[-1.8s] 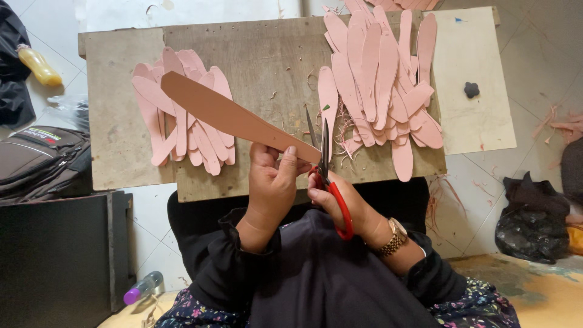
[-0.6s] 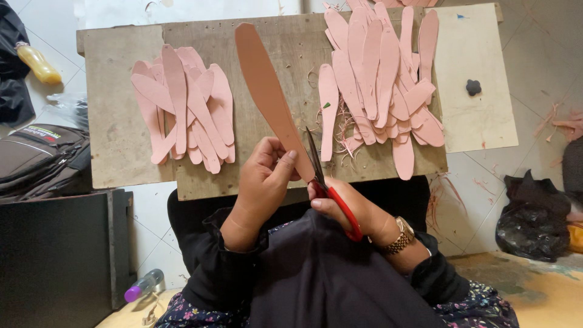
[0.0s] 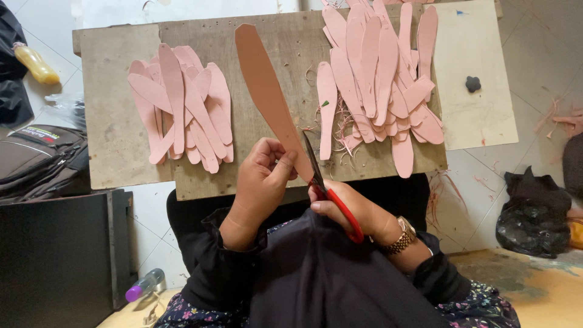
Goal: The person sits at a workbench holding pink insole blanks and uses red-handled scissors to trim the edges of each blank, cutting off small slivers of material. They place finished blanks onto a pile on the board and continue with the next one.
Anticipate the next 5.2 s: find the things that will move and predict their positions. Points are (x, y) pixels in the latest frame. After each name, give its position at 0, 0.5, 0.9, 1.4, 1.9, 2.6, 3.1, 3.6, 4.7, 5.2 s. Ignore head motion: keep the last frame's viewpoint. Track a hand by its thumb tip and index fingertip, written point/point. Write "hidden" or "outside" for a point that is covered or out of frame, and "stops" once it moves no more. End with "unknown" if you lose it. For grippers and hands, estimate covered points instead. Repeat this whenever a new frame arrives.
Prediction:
pink insole blank: (274, 104) (271, 104) (269, 105) (268, 107) (263, 115) (279, 127) (280, 126) (290, 137) (281, 140) (293, 149)
left hand: (293, 153)/(291, 153) (292, 151)/(289, 152) (292, 152)/(288, 151) (290, 150)/(288, 151) (274, 142)/(279, 140) (291, 151)/(294, 152) (290, 149)/(294, 151) (299, 158)/(304, 157) (279, 143)/(285, 142) (294, 152)/(298, 151)

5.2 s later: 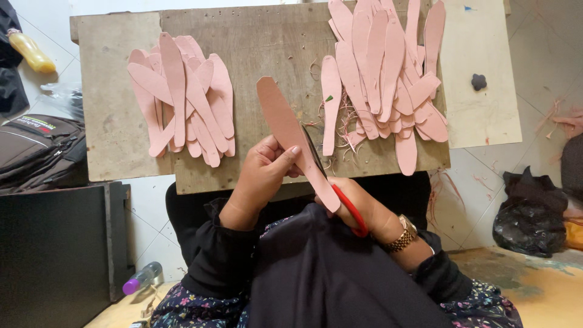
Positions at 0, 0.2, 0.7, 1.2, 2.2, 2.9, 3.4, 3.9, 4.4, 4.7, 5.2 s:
red-handled scissors: (328, 179) (328, 181) (327, 173) (321, 168) (325, 168) (326, 165) (324, 162) (324, 155) (321, 150) (331, 147) (329, 164)
pink insole blank: (295, 144) (293, 144) (296, 143) (295, 142) (301, 152) (311, 158) (309, 158) (316, 161) (311, 156) (309, 152) (286, 144)
left hand: (296, 148)/(300, 146) (294, 148)/(299, 148) (298, 148)/(301, 148) (295, 147)/(298, 148) (296, 150)/(299, 151) (304, 155)/(307, 153) (302, 155)/(306, 155) (310, 156)/(314, 153) (305, 152)/(310, 150) (303, 149)/(308, 139) (266, 106)/(277, 104)
right hand: (316, 198)/(323, 206) (317, 196)/(325, 206) (318, 191)/(325, 203) (317, 195)/(326, 206) (320, 191)/(328, 202) (318, 194)/(322, 199) (321, 188)/(323, 195) (317, 180)/(316, 183) (315, 176)/(310, 179) (322, 162)/(319, 170) (312, 188)/(316, 188)

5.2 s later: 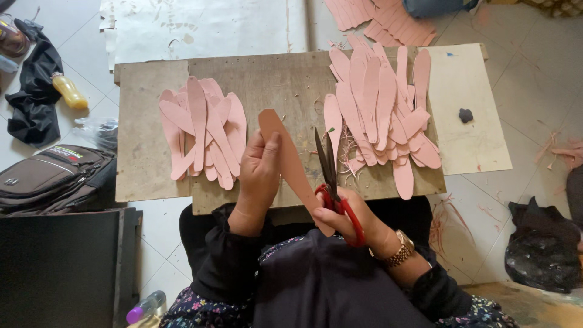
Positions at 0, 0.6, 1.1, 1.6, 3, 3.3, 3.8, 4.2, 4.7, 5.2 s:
red-handled scissors: (332, 190) (323, 180) (323, 182) (323, 182) (325, 181) (340, 165) (402, 121) (355, 165) (326, 188) (320, 192)
pink insole blank: (292, 170) (300, 219) (302, 225) (305, 225) (298, 224) (294, 219) (315, 166) (292, 154) (282, 160) (291, 171)
left hand: (275, 136)/(285, 135) (302, 168)/(314, 160) (302, 173)/(313, 162) (302, 174)/(314, 168) (299, 174)/(310, 164) (300, 172)/(308, 176) (294, 190)/(292, 182) (272, 144)/(273, 143) (272, 148)/(281, 157) (278, 158)/(289, 164)
right hand: (317, 211)/(321, 212) (316, 197)/(318, 197) (317, 203)/(318, 207) (320, 199)/(316, 198) (319, 195)/(325, 209) (328, 177)/(326, 191) (369, 138)/(366, 140) (336, 181)/(338, 180) (311, 212)/(315, 207) (311, 217)/(301, 203)

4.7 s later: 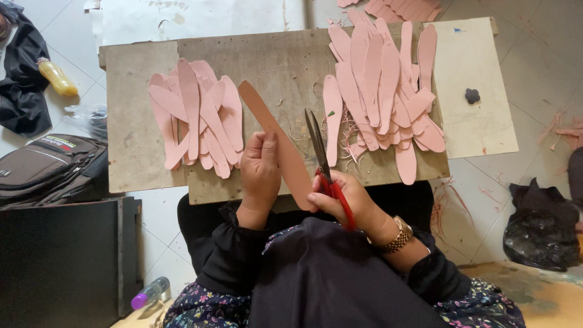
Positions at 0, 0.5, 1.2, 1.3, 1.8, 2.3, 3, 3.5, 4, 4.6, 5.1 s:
red-handled scissors: (326, 174) (320, 178) (315, 189) (316, 189) (318, 184) stops
pink insole blank: (281, 146) (290, 157) (294, 163) (294, 163) (294, 160) (292, 158) (298, 160) stops
left hand: (270, 134)/(279, 143) (276, 144)/(288, 150) (284, 151)/(291, 158) (282, 150)/(291, 157) (286, 151)/(293, 152) (285, 150)/(291, 152) (292, 152)/(296, 151) (290, 153)/(296, 154) stops
right hand: (312, 199)/(315, 194) (311, 204)/(301, 189) (303, 207)/(298, 196) (303, 207)/(298, 195) (310, 208)/(300, 195) (314, 214)/(302, 206) (312, 211)/(304, 201) (312, 212)/(309, 209) (315, 203)/(314, 210) (314, 198)/(317, 211) (315, 196)/(318, 210)

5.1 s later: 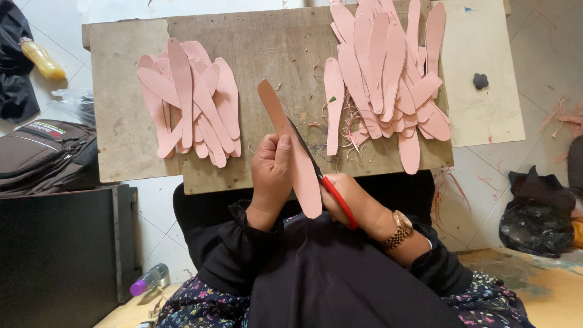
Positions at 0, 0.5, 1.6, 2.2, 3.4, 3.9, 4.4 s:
red-handled scissors: (321, 175) (326, 169) (326, 169) (327, 166) (344, 148) (325, 164) (324, 169)
pink insole blank: (295, 150) (307, 157) (308, 158) (311, 159) (311, 156) (294, 157) (293, 144)
left hand: (286, 140)/(292, 145) (299, 144)/(306, 152) (298, 144)/(306, 152) (301, 147)/(310, 153) (305, 149)/(313, 148) (284, 122)/(296, 117) (298, 144)/(303, 145)
right hand: (315, 185)/(317, 199) (317, 189)/(317, 195) (313, 182)/(312, 189) (316, 179)/(314, 186) (329, 167)/(320, 174) (305, 182)/(311, 181) (307, 190)/(311, 183)

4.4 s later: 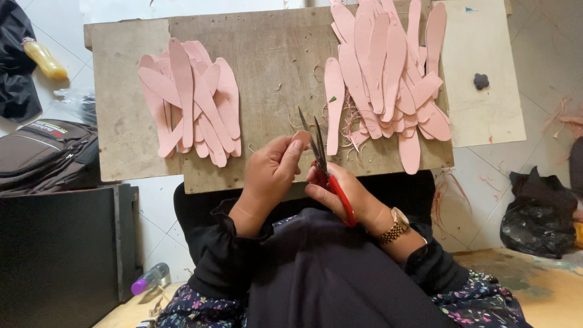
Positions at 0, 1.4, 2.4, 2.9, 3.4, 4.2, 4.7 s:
red-handled scissors: (324, 169) (325, 166) (327, 166) (348, 155) (358, 152) (375, 130) (376, 134)
pink insole blank: (293, 144) (304, 149) (288, 159) (241, 140) (213, 88) stops
left hand: (298, 144)/(304, 145) (307, 151)/(311, 141) (306, 163)/(297, 144) (276, 162)/(290, 145) (234, 138)/(233, 101) (346, 134)/(330, 117) (326, 135)/(328, 132)
right hand: (308, 190)/(311, 182) (318, 174)/(316, 185) (322, 177)/(330, 192) (348, 165)/(346, 184) (354, 161)/(351, 178) (373, 130)/(362, 156) (365, 137)/(359, 155)

